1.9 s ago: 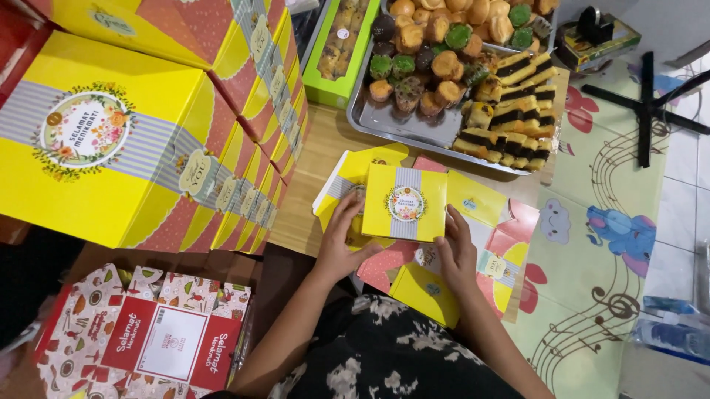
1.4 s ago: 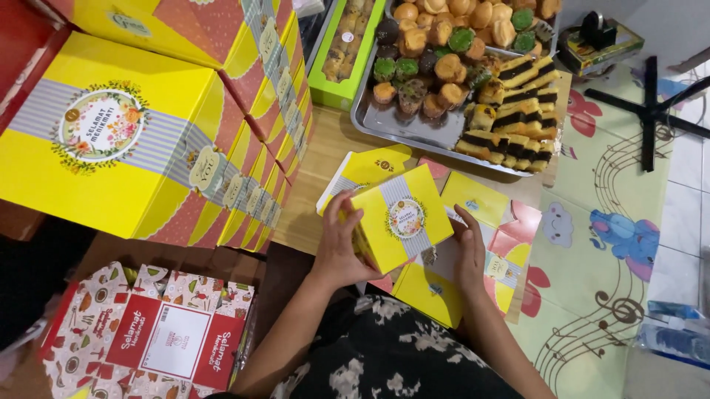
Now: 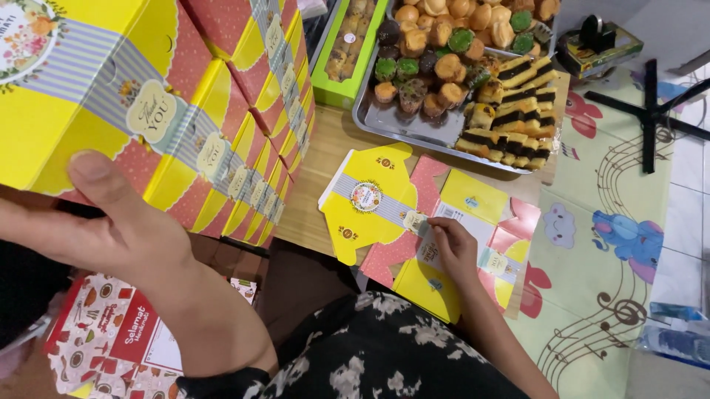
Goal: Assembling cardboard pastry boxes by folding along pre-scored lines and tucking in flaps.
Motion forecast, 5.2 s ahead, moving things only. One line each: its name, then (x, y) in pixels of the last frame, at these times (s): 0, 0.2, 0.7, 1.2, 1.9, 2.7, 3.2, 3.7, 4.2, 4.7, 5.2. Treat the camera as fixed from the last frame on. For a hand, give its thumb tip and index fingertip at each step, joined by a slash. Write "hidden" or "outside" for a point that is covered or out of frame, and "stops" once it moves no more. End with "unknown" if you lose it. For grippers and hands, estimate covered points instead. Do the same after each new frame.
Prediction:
flat yellow and pink box blank with white inside: (430, 227) (430, 227) (430, 227) (430, 227) (430, 227) (435, 227) (437, 229) (438, 228) (441, 230) (456, 235) (458, 252)
left hand: (77, 167)/outside (78, 166)/outside (169, 152)/(14, 183) (354, 228)/(345, 206) (317, 184)/(298, 154) (365, 212)/(344, 185) (364, 212)/(345, 185) (362, 213)/(340, 184) (361, 213)/(341, 184) (362, 213)/(342, 185) (350, 201)/(334, 178)
right hand: (437, 229)/(429, 221) (437, 230)/(429, 221) (437, 229)/(429, 220) (438, 228)/(428, 222) (439, 228)/(429, 221) (501, 227)/(535, 213) (519, 232)/(541, 211) (546, 230)/(554, 224) (534, 227)/(555, 212) (570, 234)/(603, 222) (592, 259)/(619, 243)

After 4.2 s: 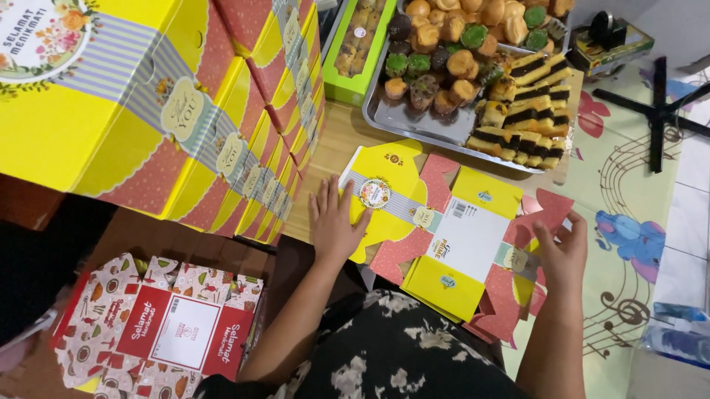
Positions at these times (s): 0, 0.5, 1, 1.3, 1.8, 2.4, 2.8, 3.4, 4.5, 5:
flat yellow and pink box blank with white inside: (451, 228) (468, 233) (469, 250) (492, 229) (448, 218) (432, 217) (430, 218) (430, 216) (427, 209) (427, 208)
left hand: (368, 211)/(348, 182) (368, 211)/(349, 183) (357, 199)/(340, 176) (343, 198)/(338, 186) (332, 214)/(342, 204) (368, 291)/(382, 222) (393, 284)/(409, 246) (411, 239)/(408, 223) (413, 239)/(413, 228) (437, 256)/(433, 232)
right hand: (543, 226)/(564, 211) (580, 233)/(614, 221) (603, 259)/(632, 242) (653, 253)/(682, 252) (578, 288)/(560, 264) (514, 262)/(519, 259) (508, 263)/(516, 246) (473, 235)/(480, 215) (437, 286)/(431, 258) (452, 244)/(454, 230)

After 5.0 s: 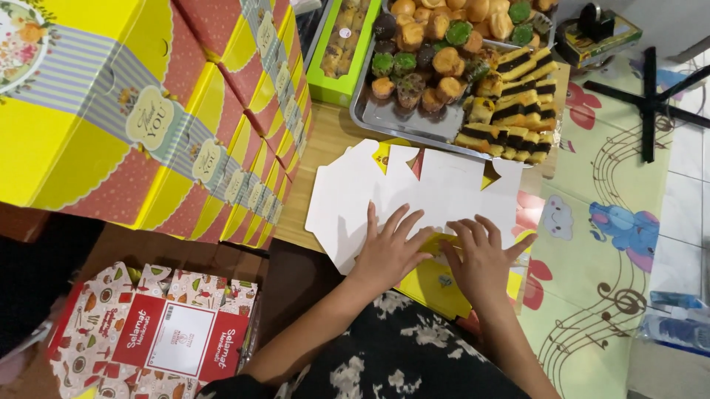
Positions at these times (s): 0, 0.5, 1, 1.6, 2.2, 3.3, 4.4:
left hand: (432, 255)/(428, 230) (416, 254)/(415, 242) (421, 232)/(418, 208) (456, 260)/(446, 222) (457, 262)/(455, 237) (421, 204)/(401, 159) (415, 202)/(431, 178)
right hand: (448, 242)/(450, 228) (451, 249)/(457, 241) (488, 233)/(498, 225) (474, 226)/(480, 230) (472, 214)/(477, 217) (521, 210)/(529, 197) (470, 219)/(476, 197)

